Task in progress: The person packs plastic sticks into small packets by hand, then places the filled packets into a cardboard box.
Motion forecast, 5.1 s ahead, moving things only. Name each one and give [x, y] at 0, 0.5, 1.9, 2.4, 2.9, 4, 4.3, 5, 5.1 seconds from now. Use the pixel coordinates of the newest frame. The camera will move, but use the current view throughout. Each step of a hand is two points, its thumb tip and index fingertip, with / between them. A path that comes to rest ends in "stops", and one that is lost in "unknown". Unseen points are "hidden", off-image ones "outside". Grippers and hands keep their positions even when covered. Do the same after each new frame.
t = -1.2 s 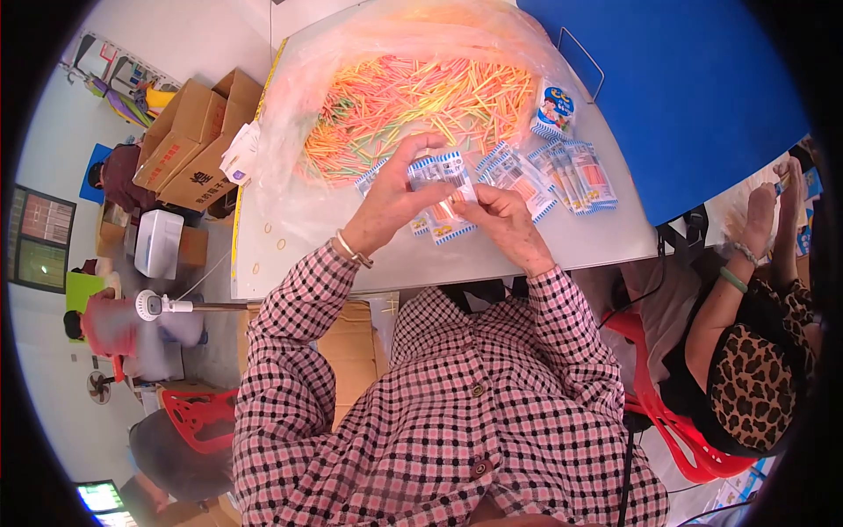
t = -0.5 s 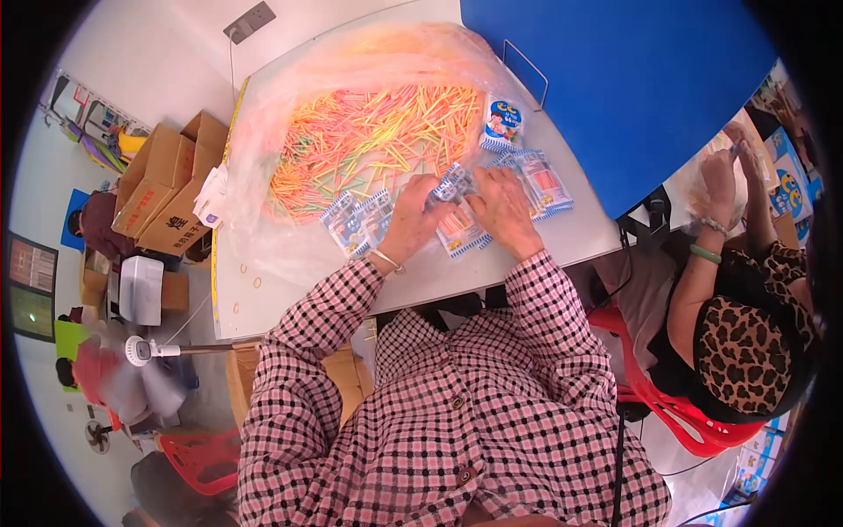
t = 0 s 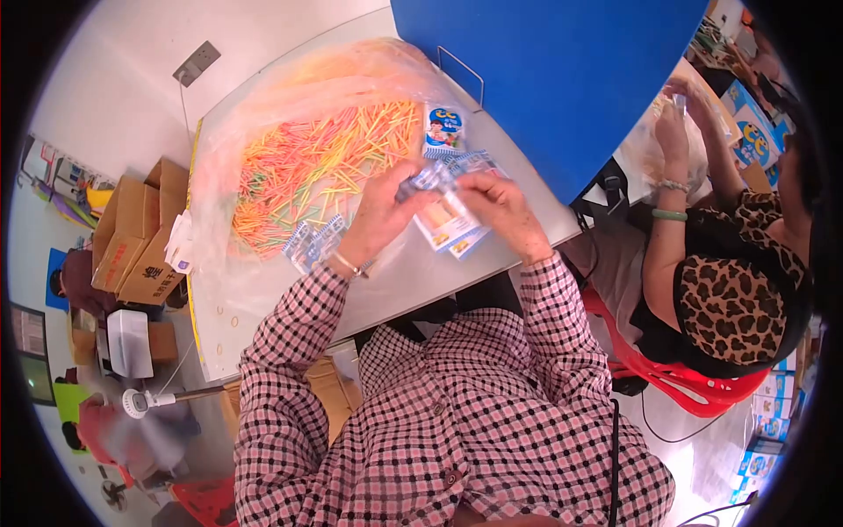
stack of blue-edged filled packets: [441, 208] [476, 177] [512, 190] [499, 209] [473, 220] [320, 420] [307, 438] [320, 424] [315, 430]
left hand: [434, 196]/[427, 178] [461, 175]/[449, 148] [515, 221]/[479, 145] [497, 232]/[490, 168] [478, 244]/[457, 203] [328, 424]/[312, 416] [313, 442]/[297, 434] [328, 430]/[312, 420] [322, 435]/[306, 427]
right hand: [461, 195]/[453, 192] [486, 176]/[502, 155] [507, 211]/[522, 167] [498, 240]/[517, 182] [502, 248]/[512, 192] [486, 216]/[498, 186] [486, 214]/[498, 186] [495, 192]/[507, 168] [456, 192]/[474, 165]

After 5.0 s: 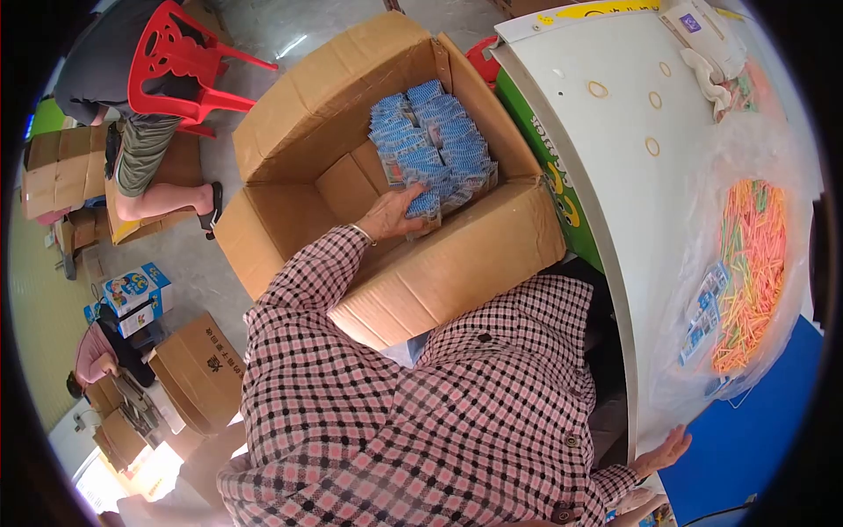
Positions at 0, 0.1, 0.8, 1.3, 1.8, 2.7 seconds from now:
stack of blue-edged filled packets: [423, 207] [413, 206] [335, 170] [328, 162] [407, 139] hidden
left hand: [419, 224]/[423, 191] [409, 220]/[410, 188] [335, 177]/[321, 152] [332, 172]/[318, 148] [405, 154]/[396, 128] [410, 144]/[371, 135]
right hand: [681, 431]/[688, 430] [696, 431]/[702, 434] [409, 175]/[400, 156] [403, 172]/[407, 160] [421, 197]/[425, 195] [429, 191]/[409, 153]

